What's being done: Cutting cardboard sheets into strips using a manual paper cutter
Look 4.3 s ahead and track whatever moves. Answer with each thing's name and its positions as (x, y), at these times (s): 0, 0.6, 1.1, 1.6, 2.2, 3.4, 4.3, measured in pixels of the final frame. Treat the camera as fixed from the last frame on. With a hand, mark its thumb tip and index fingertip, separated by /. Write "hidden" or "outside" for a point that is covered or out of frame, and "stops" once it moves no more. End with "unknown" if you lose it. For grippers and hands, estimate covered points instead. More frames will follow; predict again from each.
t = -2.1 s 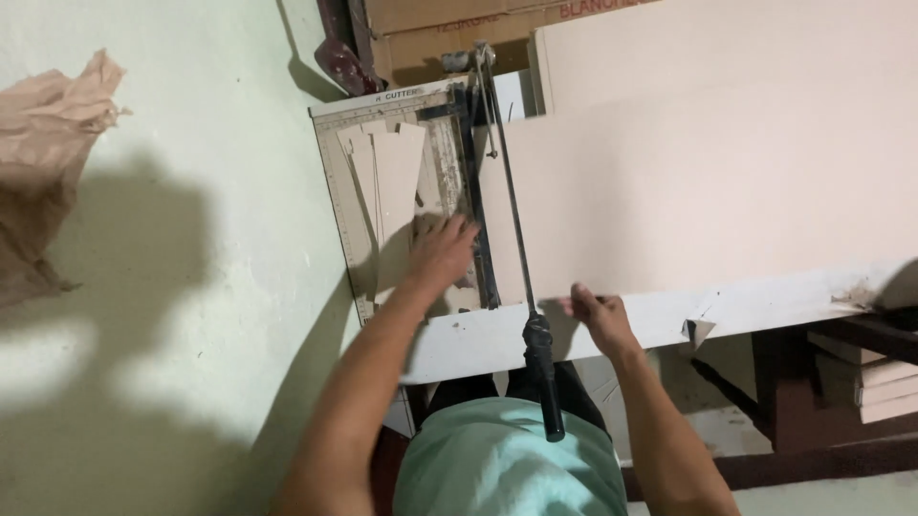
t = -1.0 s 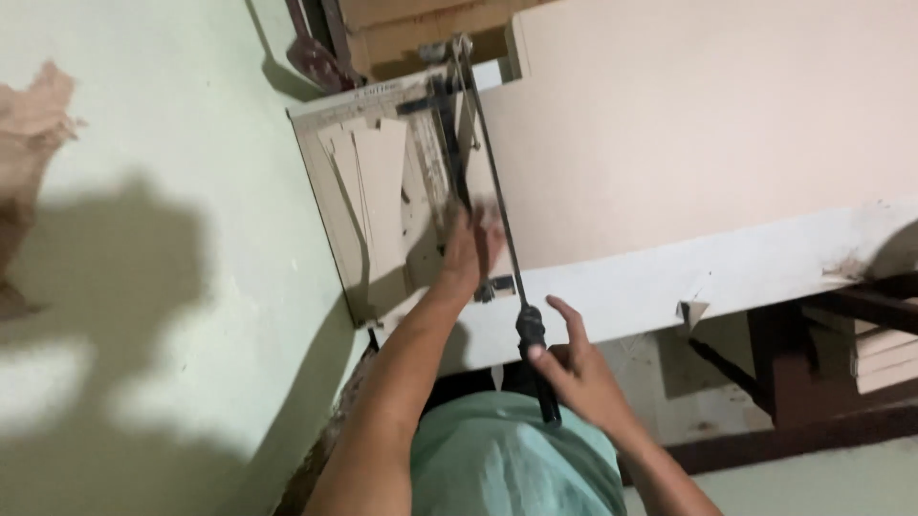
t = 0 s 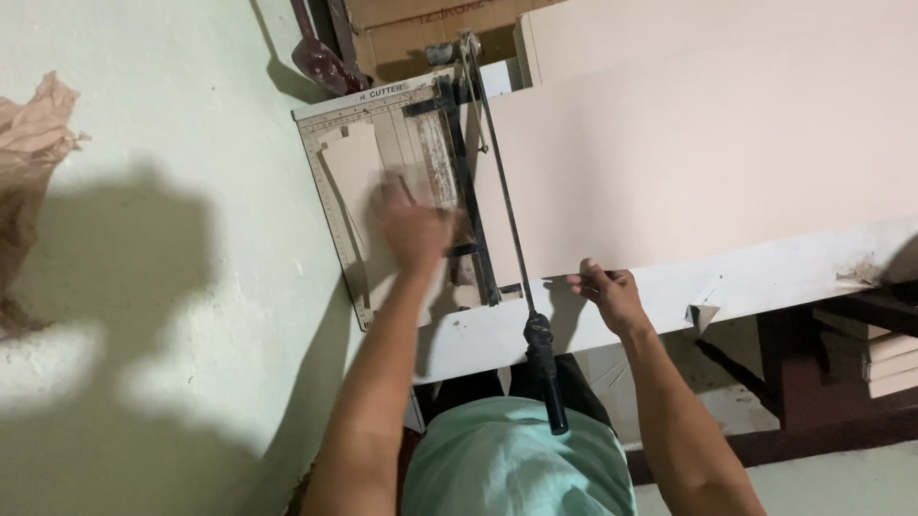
large beige cardboard sheet: (703, 165) (714, 155) (714, 155) (717, 170) (692, 150) (713, 149) (709, 153)
narrow cardboard strip: hidden (489, 189) (482, 198) (385, 216) (385, 216) hidden hidden
narrow cardboard strip: hidden hidden hidden hidden hidden (418, 211) (385, 223)
left hand: (443, 210)/(404, 167) (493, 249)/(479, 180) (497, 286)/(504, 273) (475, 255)/(469, 226) (502, 248)/(481, 182) (462, 274)/(458, 284) (488, 263)/(479, 192)
right hand: (584, 261)/(577, 272) (518, 346)/(534, 302) (580, 274)/(586, 275) (579, 274)/(576, 292) (571, 255)/(563, 263) (612, 248)/(612, 258) (514, 367)/(541, 310)

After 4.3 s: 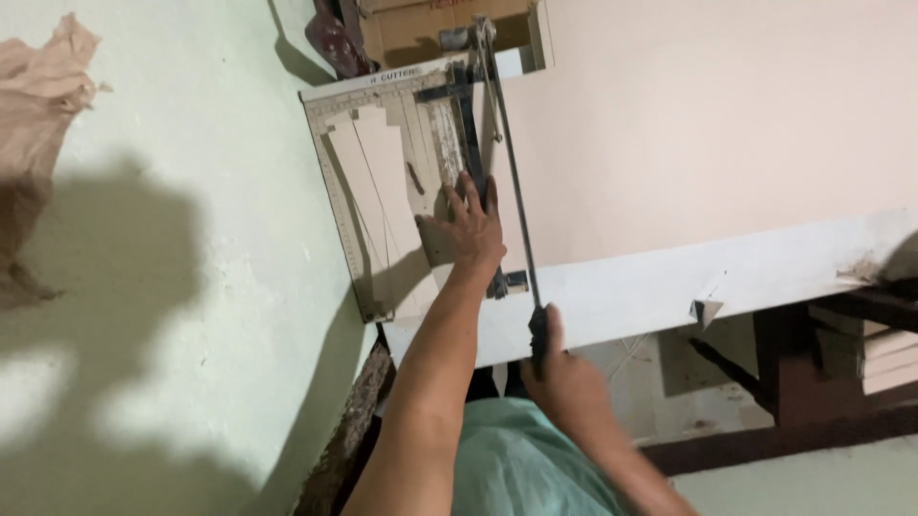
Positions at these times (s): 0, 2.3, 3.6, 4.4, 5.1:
large beige cardboard sheet: (710, 143) (710, 143) (710, 143) (710, 143) (714, 165)
narrow cardboard strip: hidden (502, 191) (397, 204) hidden hidden
narrow cardboard strip: hidden hidden hidden (486, 179) (401, 208)
left hand: (497, 251)/(490, 179) (487, 226)/(493, 217) (499, 247)/(489, 186) (478, 247)/(477, 245) (488, 246)/(489, 206)
right hand: (524, 355)/(553, 299) (593, 272)/(602, 265) (547, 307)/(560, 284) (612, 243)/(608, 256) (583, 255)/(574, 270)

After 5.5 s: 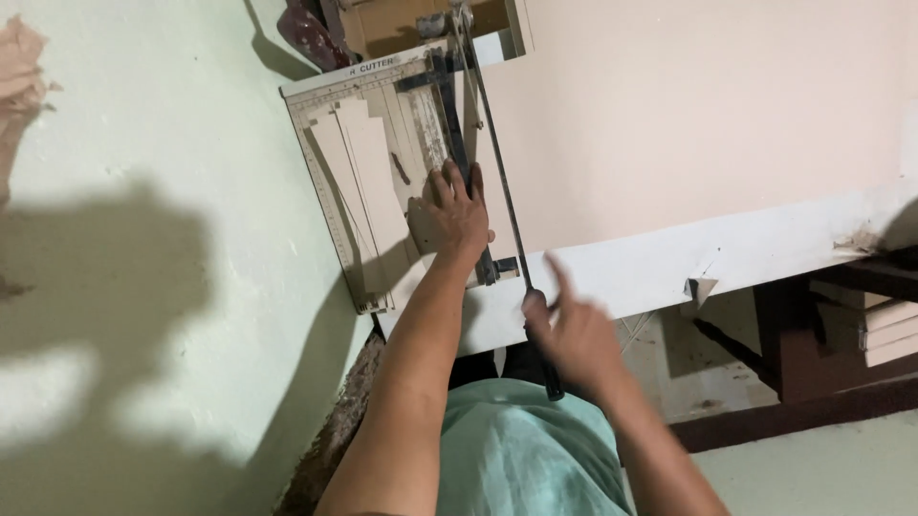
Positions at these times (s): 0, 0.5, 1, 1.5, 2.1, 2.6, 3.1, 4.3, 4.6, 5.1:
paper cutter blade arm with black handle: (515, 226) (514, 224) (515, 235) (515, 235) (508, 218) (514, 238) (514, 238) (508, 208) (517, 230) (517, 230)
large beige cardboard sheet: (688, 126) (688, 126) (712, 147) (673, 126) (682, 121) (693, 127) (672, 165) (681, 124) (681, 124) (657, 162)
narrow cardboard strip: hidden (483, 154) (346, 218) (346, 216) (346, 216) (346, 216) hidden hidden hidden hidden
narrow cardboard strip: hidden hidden hidden hidden (481, 155) (460, 198) (380, 205) hidden hidden hidden
narrow cardboard strip: hidden hidden hidden hidden hidden hidden hidden (484, 156) (485, 165) (374, 188)
left hand: (489, 236)/(471, 181) (491, 226)/(496, 179) (413, 267)/(423, 262) (495, 232)/(476, 163) (491, 229)/(475, 158) (491, 274)/(489, 278) (415, 219)/(370, 183) (488, 225)/(470, 154) (492, 233)/(518, 203) (426, 255)/(432, 246)
right hand: (526, 292)/(542, 267) (524, 322)/(541, 275) (612, 237)/(609, 253) (571, 232)/(568, 249) (524, 320)/(541, 277) (628, 212)/(639, 223) (602, 256)/(594, 268) (525, 322)/(535, 277) (557, 288)/(561, 259) (605, 253)/(605, 265)

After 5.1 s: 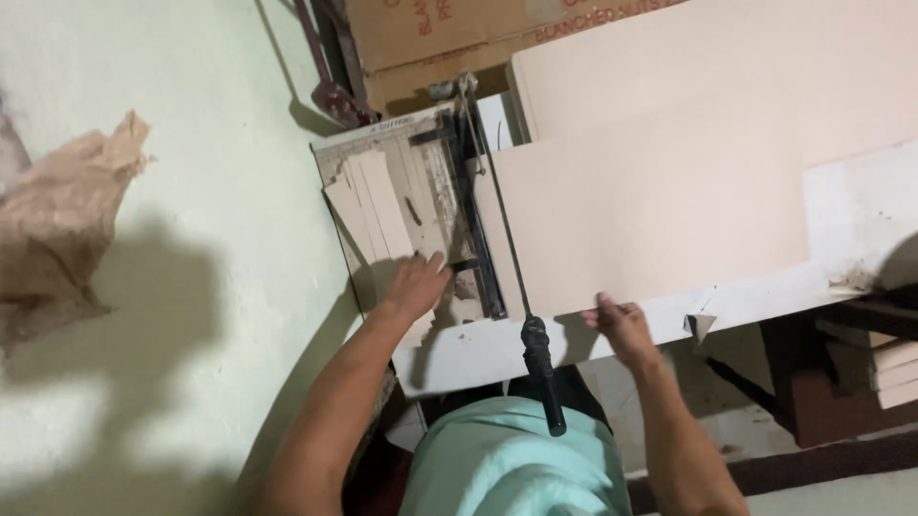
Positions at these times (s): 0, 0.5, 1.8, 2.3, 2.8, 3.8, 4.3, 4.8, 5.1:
large beige cardboard sheet: (643, 208) (632, 173) (647, 182) (709, 184) (698, 184) (680, 185) (626, 213) (624, 183) (618, 182)
narrow cardboard strip: hidden hidden (484, 231) (386, 237) (390, 221) stops
left hand: (435, 290)/(441, 282) (498, 272)/(479, 213) (495, 274)/(493, 282) (433, 288)/(402, 261) (411, 269)/(369, 240) (422, 292)/(372, 271) (438, 287)/(408, 253) (501, 269)/(485, 212) (496, 273)/(481, 214)
right hand: (601, 290)/(603, 301) (567, 273)/(564, 295) (599, 286)/(597, 286) (746, 247)/(759, 242) unknown

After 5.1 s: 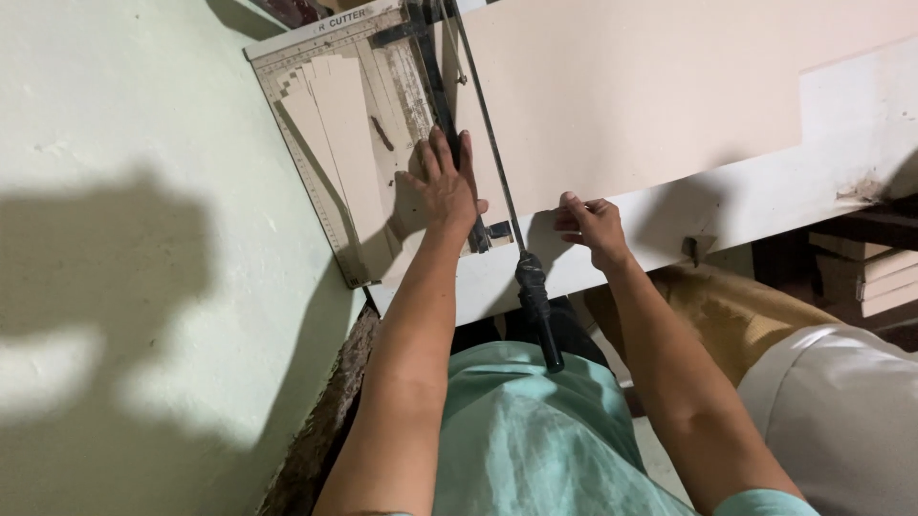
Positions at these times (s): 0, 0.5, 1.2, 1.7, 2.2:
paper cutter blade arm with black handle: (511, 208) (511, 208) (500, 176) (509, 193) (509, 193)
large beige cardboard sheet: (628, 89) (628, 90) (645, 74) (645, 74) (623, 125)
narrow cardboard strip: hidden hidden (473, 120) (472, 130) (355, 157)
left hand: (484, 206)/(464, 137) (486, 207)/(466, 137) (484, 205)/(464, 135) (466, 194)/(469, 191) (428, 231)/(426, 219)
right hand: (565, 192)/(563, 209) (561, 195)/(557, 203) (517, 292)/(530, 244) (591, 212)/(600, 205) (587, 216)/(592, 227)

